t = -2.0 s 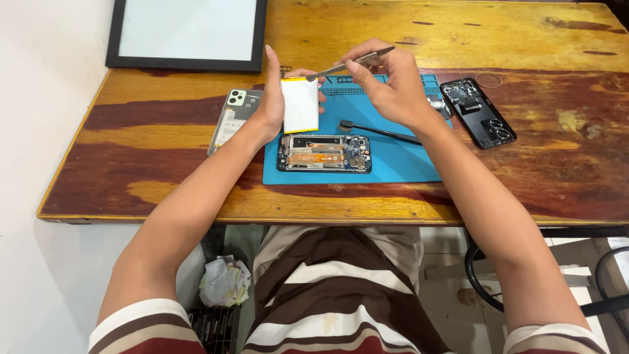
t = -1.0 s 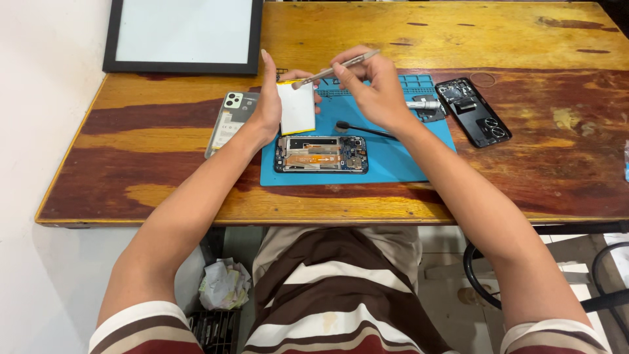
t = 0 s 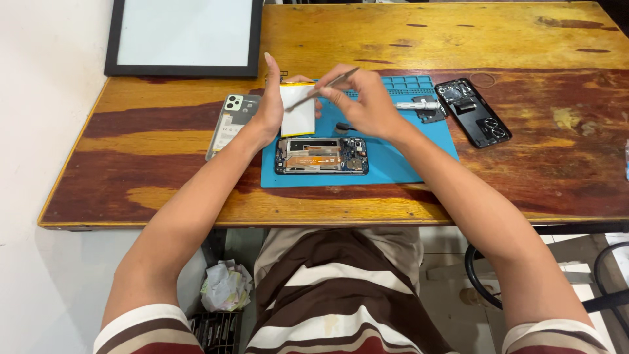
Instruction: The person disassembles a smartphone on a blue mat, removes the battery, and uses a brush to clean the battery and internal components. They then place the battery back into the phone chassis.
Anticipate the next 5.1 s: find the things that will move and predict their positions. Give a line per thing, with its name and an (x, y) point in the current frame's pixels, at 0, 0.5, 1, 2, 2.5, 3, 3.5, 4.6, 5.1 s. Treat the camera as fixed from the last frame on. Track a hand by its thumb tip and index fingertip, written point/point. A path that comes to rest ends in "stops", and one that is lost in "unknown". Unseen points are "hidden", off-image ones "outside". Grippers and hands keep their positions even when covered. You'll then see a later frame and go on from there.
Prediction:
thin metal pry tool: (322, 89) (326, 86) (323, 87) (324, 100) (317, 109) (315, 117) (321, 111) (311, 120) (317, 113)
right hand: (324, 90)/(322, 85) (326, 87)/(323, 82) (324, 93)/(320, 90) (324, 103)/(319, 100) (315, 115)/(310, 114) (314, 125)/(308, 124) (319, 117)/(313, 115) (317, 125)/(311, 123) (317, 117)/(314, 115)

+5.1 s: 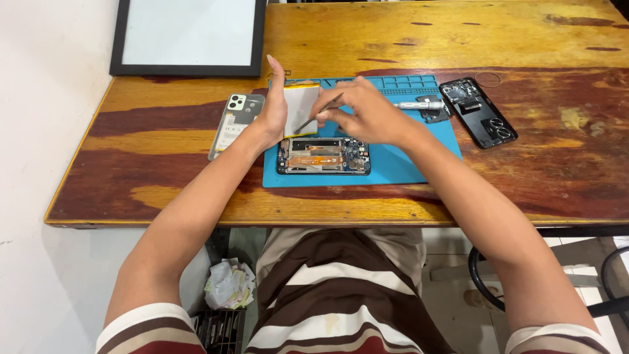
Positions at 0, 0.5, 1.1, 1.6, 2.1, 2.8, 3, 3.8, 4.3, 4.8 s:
thin metal pry tool: (319, 113) (328, 108) (323, 113) (329, 108) (322, 112) (329, 92) (346, 117) (338, 123) (337, 123) (330, 126)
right hand: (320, 117)/(317, 114) (322, 112)/(317, 110) (325, 117)/(321, 117) (326, 114)/(321, 113) (326, 117)/(322, 119) (335, 98)/(324, 92) (344, 121)/(329, 117) (346, 126)/(331, 124) (341, 126)/(327, 125) (338, 129)/(322, 127)

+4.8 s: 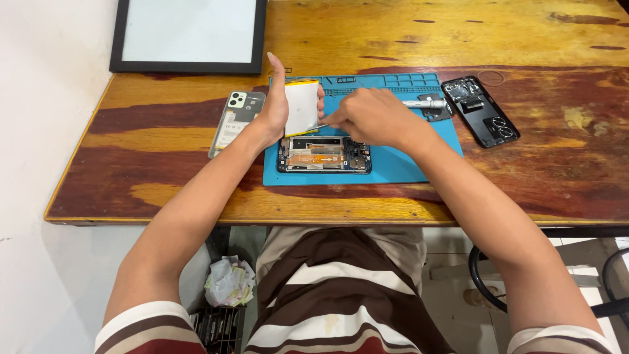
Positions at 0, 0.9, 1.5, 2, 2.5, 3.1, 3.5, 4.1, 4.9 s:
thin metal pry tool: (332, 123) (339, 121) (331, 123) (322, 126) (316, 127) (358, 90) (353, 88) (350, 89) (348, 93)
right hand: (341, 126)/(325, 125) (345, 124)/(331, 122) (337, 126)/(323, 125) (331, 127)/(316, 125) (322, 131)/(307, 127) (350, 94)/(354, 95) (346, 89)/(358, 91) (344, 89)/(355, 97) (340, 92)/(351, 103)

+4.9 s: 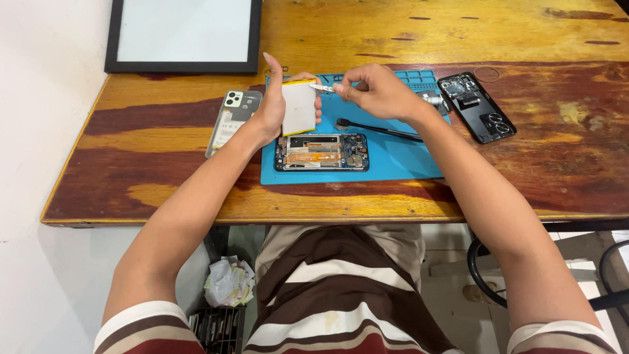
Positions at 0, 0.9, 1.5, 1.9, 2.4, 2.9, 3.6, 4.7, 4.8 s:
white phone battery with yellow edges: (298, 106) (299, 87) (292, 96) stops
thin metal pry tool: (344, 91) (338, 92) (341, 104) (338, 110) (337, 111) (321, 117) (340, 85) stops
left hand: (265, 57)/(318, 89) (281, 56)/(291, 67) (259, 50)/(314, 65) (257, 50)/(314, 72) (255, 49)/(314, 71) (251, 48)/(311, 70) (299, 68)/(314, 77) (312, 75)/(309, 77) (312, 75)/(310, 76)
right hand: (336, 90)/(347, 102) (318, 101)/(325, 107) (334, 110)/(346, 107) (335, 116)/(335, 110) (332, 118)/(333, 113) (316, 121)/(327, 118) (333, 84)/(340, 85) stops

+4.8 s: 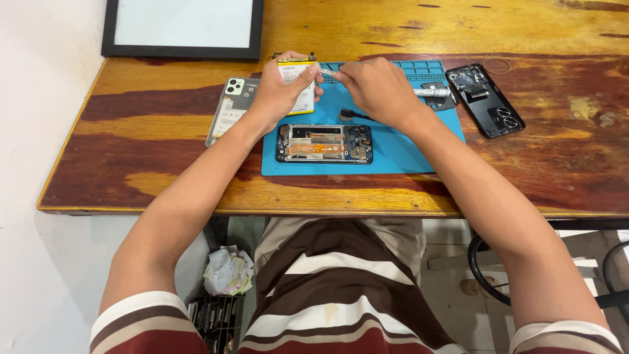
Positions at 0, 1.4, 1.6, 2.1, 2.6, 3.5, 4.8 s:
thin metal pry tool: (345, 78) (335, 80) (333, 79) (331, 80) (335, 82) (344, 77) (328, 75)
left hand: (317, 66)/(316, 67) (325, 76)/(319, 70) (326, 82)/(319, 68) (334, 98)/(322, 70) (327, 85)/(319, 65) (322, 74)/(316, 71) (329, 81)/(325, 68)
right hand: (336, 75)/(347, 81) (332, 79)/(342, 84) (332, 80)/(341, 84) (326, 80)/(341, 86) (330, 78)/(339, 84) (336, 74)/(348, 82) (325, 77)/(331, 81)

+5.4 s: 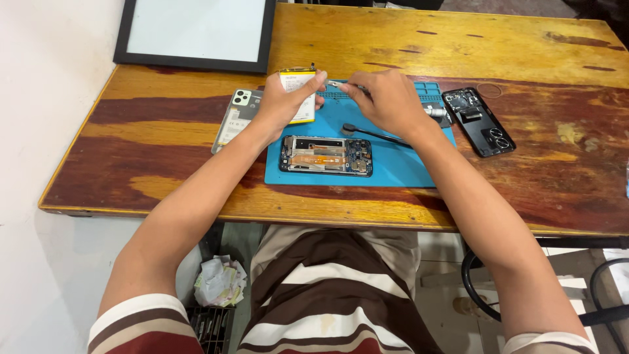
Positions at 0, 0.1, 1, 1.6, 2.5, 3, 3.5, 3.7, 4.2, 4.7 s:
white phone battery with yellow edges: (299, 96) (299, 97) (306, 105) (306, 105) (302, 104) (296, 110) (291, 113) (290, 114) (289, 115) (283, 115)
thin metal pry tool: (351, 88) (352, 86) (361, 68) (352, 94) (348, 100) (341, 96) (325, 104) (325, 105) (324, 121) (329, 126)
left hand: (323, 77)/(322, 79) (322, 76)/(322, 78) (285, 52)/(318, 78) (316, 68)/(317, 85) (307, 63)/(307, 82) (297, 59)/(298, 84) (294, 55)/(286, 88) (292, 55)/(285, 89) (292, 56)/(284, 91) (285, 48)/(283, 91)
right hand: (344, 88)/(355, 90) (344, 87)/(355, 88) (358, 70)/(365, 76) (345, 96)/(345, 92) (343, 104)/(340, 100) (335, 103)/(337, 104) (319, 108)/(319, 105) (319, 111)/(320, 106) (316, 125)/(318, 122) (314, 145)/(321, 128)

